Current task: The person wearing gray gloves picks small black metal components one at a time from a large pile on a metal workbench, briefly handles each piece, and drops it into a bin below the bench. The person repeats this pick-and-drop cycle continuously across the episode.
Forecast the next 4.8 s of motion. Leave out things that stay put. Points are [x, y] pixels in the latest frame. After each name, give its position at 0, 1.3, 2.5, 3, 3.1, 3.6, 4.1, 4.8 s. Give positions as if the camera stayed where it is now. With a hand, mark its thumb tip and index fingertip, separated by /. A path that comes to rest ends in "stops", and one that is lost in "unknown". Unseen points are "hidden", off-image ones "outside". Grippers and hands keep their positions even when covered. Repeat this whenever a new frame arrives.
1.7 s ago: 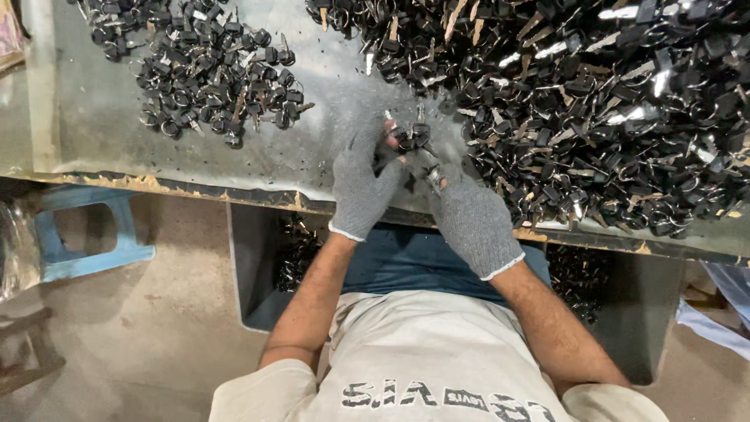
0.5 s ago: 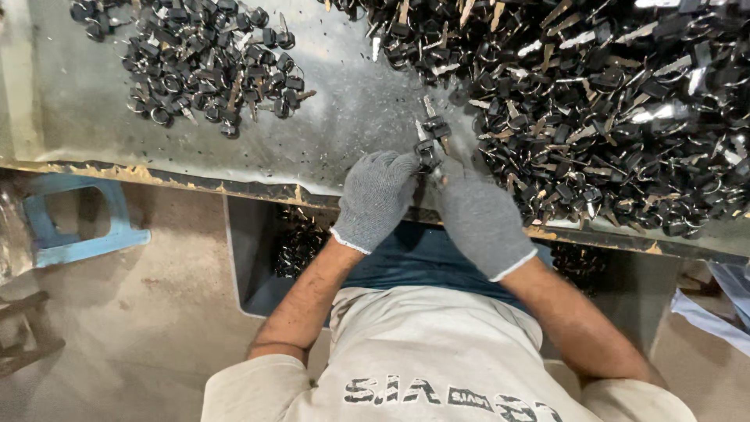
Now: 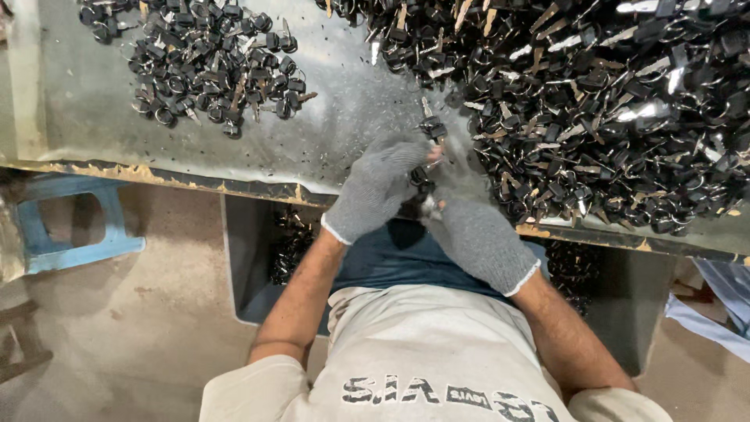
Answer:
black-headed keys on a ring: [421, 177] [430, 164] [432, 150] [434, 162] [431, 167] [295, 89] stops
black-headed keys on a ring: [432, 127] [432, 127] [432, 127] [432, 127] [432, 127] [432, 127] [431, 162] [429, 171]
small metal trimming blade: [428, 205] [442, 177] [428, 176] [432, 184] [428, 185] [432, 180] [440, 178] [420, 212]
left hand: [418, 180]/[429, 158] [412, 179]/[415, 148] [409, 181]/[420, 156] [414, 191]/[413, 180] [415, 192]/[412, 184] [397, 143]/[394, 115] [416, 178]/[409, 157] [418, 160]/[452, 139]
right hand: [426, 222]/[431, 209] [442, 195]/[446, 183] [429, 192]/[439, 177] [444, 200]/[452, 167] [433, 204]/[441, 184] [436, 192]/[444, 161] [437, 194]/[444, 177] [423, 225]/[433, 210]

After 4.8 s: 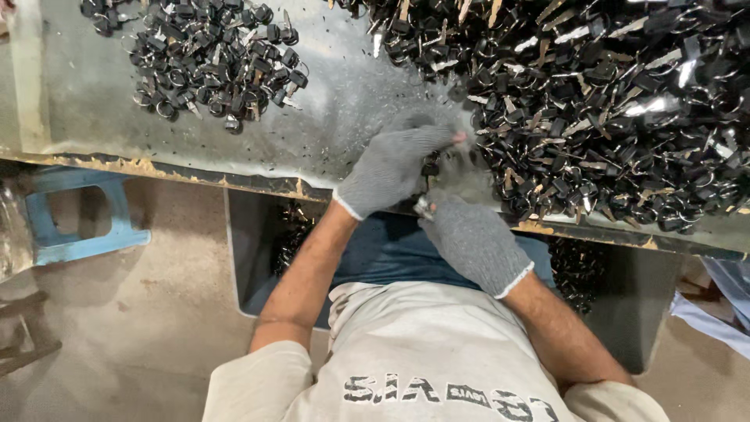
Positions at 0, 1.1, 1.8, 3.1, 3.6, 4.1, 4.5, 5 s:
black-headed keys on a ring: [430, 166] [422, 144] [430, 158] [433, 168] [429, 162] [297, 96] stops
black-headed keys on a ring: hidden hidden hidden hidden hidden [421, 63] [434, 153] [431, 161]
small metal trimming blade: [422, 207] [429, 172] [434, 163] [440, 181] [440, 177] [428, 172] [456, 165] [431, 196]
left hand: [420, 155]/[454, 133] [413, 177]/[418, 154] [415, 175]/[419, 156] [412, 181]/[408, 166] [418, 188]/[414, 180] [442, 51]/[419, 42] [428, 169]/[427, 148] [428, 174]/[424, 151]
right hand: [424, 221]/[435, 206] [445, 179]/[452, 160] [442, 178]/[450, 168] [444, 196]/[457, 185] [437, 184]/[443, 153] [424, 188]/[442, 142] [451, 189]/[468, 172] [437, 216]/[442, 199]

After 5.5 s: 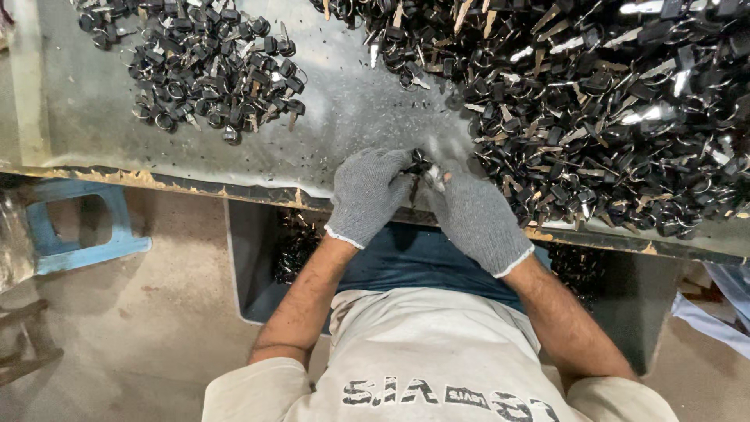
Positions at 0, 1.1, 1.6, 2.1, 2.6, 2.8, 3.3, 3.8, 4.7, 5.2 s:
black-headed keys on a ring: [418, 165] [431, 166] [433, 158] [436, 155] [433, 155] [432, 174] [428, 168] [421, 168] [428, 171] [423, 165]
small metal trimming blade: [434, 175] [439, 174] [428, 182] [429, 180] [444, 170] [442, 186] [440, 184] [454, 177] [430, 192] [436, 179]
left hand: [413, 179]/[409, 162] [408, 187]/[411, 161] [410, 183]/[418, 164] [408, 186]/[421, 165] [414, 184]/[413, 161] [416, 184]/[411, 176] [419, 193]/[412, 189] [412, 178]/[406, 144] [413, 188]/[407, 180] [402, 182]/[395, 180]
right hand: [430, 195]/[442, 173] [435, 194]/[447, 183] [439, 196]/[446, 177] [441, 196]/[449, 177] [440, 186]/[449, 175] [447, 202]/[455, 187] [434, 197]/[441, 187] [450, 198]/[463, 187] [448, 200]/[451, 171] [428, 193]/[437, 138]

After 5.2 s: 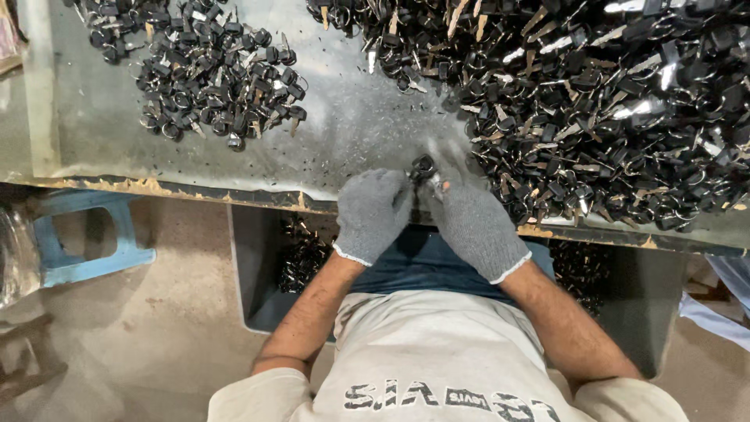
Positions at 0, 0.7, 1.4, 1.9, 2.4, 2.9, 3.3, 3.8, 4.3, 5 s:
black-headed keys on a ring: [422, 169] [257, 147] stops
black-headed keys on a ring: hidden [439, 166] [426, 170] [430, 168] [430, 167] [438, 177] [436, 178] [414, 176] [426, 170] [419, 164]
small metal trimming blade: [435, 182] [442, 194] [435, 183] [448, 175] [430, 187] [444, 191] [443, 183] [422, 212] [433, 181] [434, 175]
left hand: [402, 186]/[395, 184] [430, 178]/[423, 141] [414, 186]/[413, 172] [417, 184]/[417, 171] [410, 187]/[421, 167] [418, 192]/[412, 179] [419, 197]/[415, 188] [395, 180]/[407, 149] [408, 186]/[410, 167] [407, 180]/[399, 157]
right hand: [428, 196]/[435, 142] [443, 206]/[452, 182] [435, 202]/[446, 164] [439, 193]/[440, 178] [445, 197]/[450, 173] [447, 213]/[454, 197] [441, 199]/[446, 194] [427, 218]/[432, 196] [436, 193]/[448, 173] [438, 193]/[446, 173]

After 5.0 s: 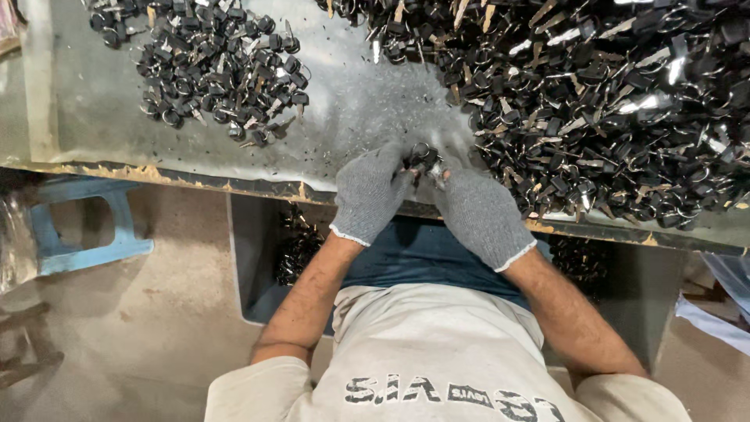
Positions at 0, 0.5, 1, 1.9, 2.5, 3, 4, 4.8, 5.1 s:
black-headed keys on a ring: [421, 158] [429, 159] [389, 141] [303, 101] stops
black-headed keys on a ring: hidden hidden hidden [437, 157] [430, 161] [433, 152] [437, 141] [438, 149] [443, 152]
left hand: [408, 174]/[402, 151] [407, 177]/[409, 159] [369, 108]/[352, 86] [421, 178]/[420, 157] [422, 176]/[420, 163] [424, 151]/[433, 133] [418, 167]/[417, 154] [413, 179]/[422, 158] [412, 174]/[424, 152]
right hand: [440, 188]/[448, 168] [440, 183]/[453, 170] [432, 187]/[446, 153] [441, 184]/[452, 175] [440, 183]/[453, 173] [433, 195]/[446, 185] [456, 177]/[461, 156] [445, 190]/[453, 166] [430, 189]/[441, 180]

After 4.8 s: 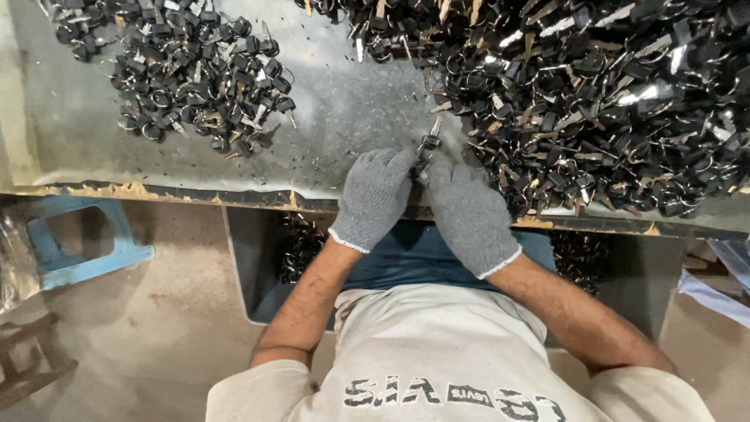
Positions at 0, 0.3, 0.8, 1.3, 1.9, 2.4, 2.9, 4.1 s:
black-headed keys on a ring: [429, 144] [434, 147] [425, 163] [427, 147] hidden hidden hidden hidden
black-headed keys on a ring: hidden hidden hidden hidden hidden [426, 141] [427, 145] [425, 168]
small metal trimming blade: [423, 175] [420, 172] [438, 171] [423, 178] [434, 171] [428, 184] [433, 167] [429, 181]
left hand: [404, 177]/[412, 154] [403, 172]/[415, 148] [406, 172]/[404, 162] [406, 181]/[416, 161] [395, 103]/[396, 98] [418, 160]/[417, 134] [407, 174]/[410, 149] [409, 180]/[405, 175]
right hand: [438, 186]/[445, 162] [423, 185]/[433, 176] [442, 189]/[445, 172] [428, 191]/[438, 172] [437, 188]/[445, 170] [435, 202]/[439, 176] [435, 186]/[443, 171] [445, 195]/[449, 179]

